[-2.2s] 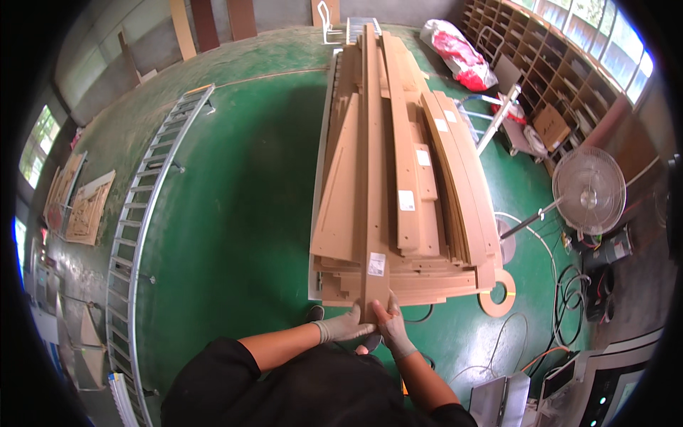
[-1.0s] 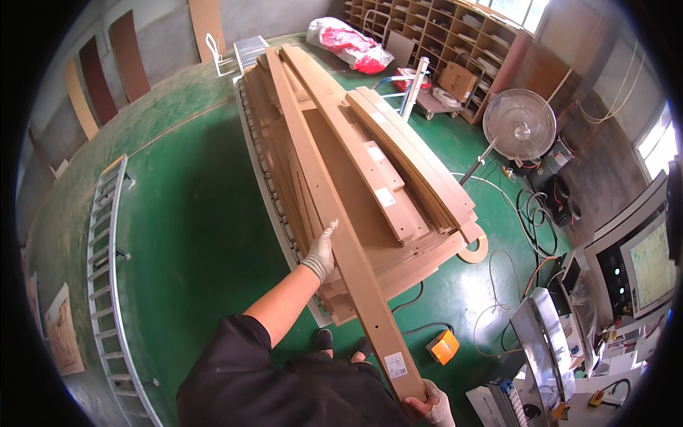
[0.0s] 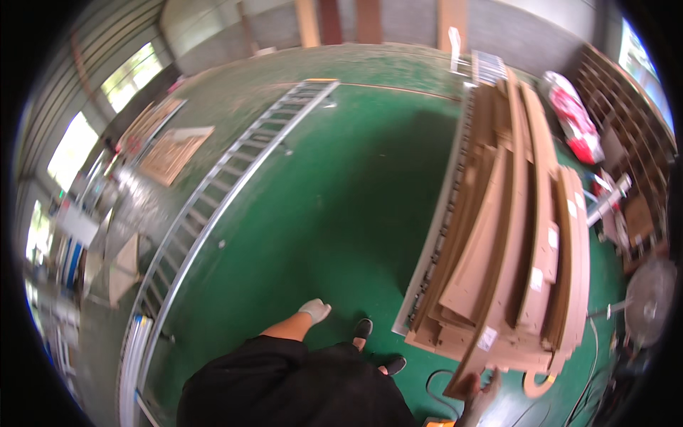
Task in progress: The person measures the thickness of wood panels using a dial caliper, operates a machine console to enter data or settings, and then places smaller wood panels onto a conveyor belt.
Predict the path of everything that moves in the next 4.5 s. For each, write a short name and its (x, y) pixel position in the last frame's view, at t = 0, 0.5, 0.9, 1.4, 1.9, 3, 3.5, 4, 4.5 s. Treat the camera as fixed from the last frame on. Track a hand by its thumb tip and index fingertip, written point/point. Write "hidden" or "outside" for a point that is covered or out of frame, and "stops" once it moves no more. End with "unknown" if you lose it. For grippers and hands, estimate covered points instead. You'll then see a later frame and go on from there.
left hand: (329, 310)/(322, 314) (305, 331)/(304, 331) (233, 324)/(234, 325) (207, 295)/(212, 301) (140, 310)/(135, 312) (132, 384)/(135, 390) (137, 406)/(140, 410) (137, 425)/outside unknown
right hand: (482, 374)/(494, 366) (361, 261)/(367, 249) (348, 282)/(346, 278) (286, 230)/(292, 228) (206, 225)/(208, 226) (132, 299)/(134, 299) (127, 313)/(129, 312) (122, 366)/(124, 364) (113, 397)/(114, 397)

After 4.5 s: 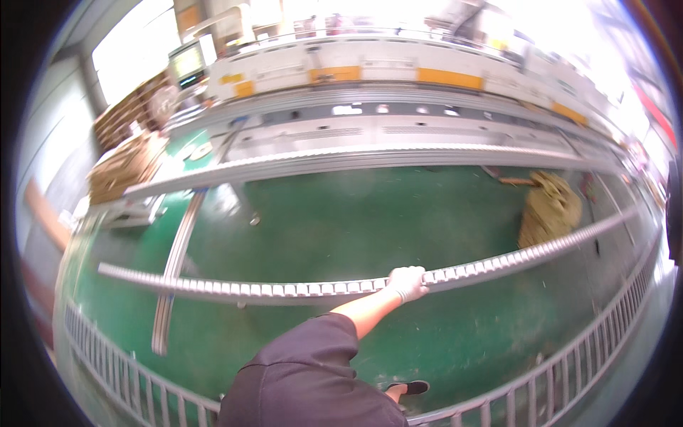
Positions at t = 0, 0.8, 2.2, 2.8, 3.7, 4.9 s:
left hand: (423, 288)/(417, 278) (556, 252)/(550, 248) (611, 209)/(607, 206) (620, 200)/(617, 201) (633, 193)/(631, 194) (642, 192)/(641, 193)
right hand: outside (568, 340)/(567, 338) (609, 328)/(607, 332) (642, 262)/(641, 263) (642, 250)/(641, 251) (648, 225)/(648, 226)

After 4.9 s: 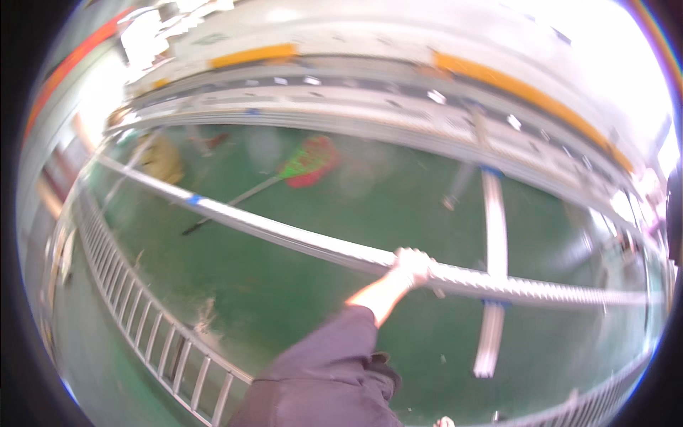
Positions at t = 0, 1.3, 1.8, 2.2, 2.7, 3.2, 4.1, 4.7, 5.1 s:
left hand: (428, 268)/(424, 268) (603, 294)/(598, 295) (635, 295)/(630, 295) (641, 296)/(639, 295) (653, 300)/(651, 300) unknown
right hand: (440, 421)/(441, 419) (563, 420)/(558, 422) (585, 409)/(581, 411) (598, 399)/(595, 403) unknown

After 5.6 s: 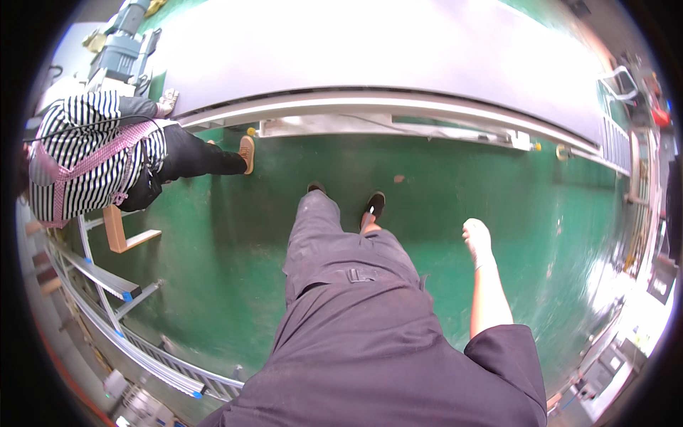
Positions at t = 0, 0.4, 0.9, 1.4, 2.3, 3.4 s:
left hand: (270, 333)/(267, 333) (255, 276)/(254, 279) (252, 211)/(250, 216) (285, 240)/(284, 246) (279, 126)/(275, 139) (290, 169)/(294, 175)
right hand: (466, 226)/(466, 229) (448, 183)/(450, 180) (458, 212)/(458, 215) (463, 144)/(462, 142) (470, 166)/(473, 167) (429, 90)/(434, 82)

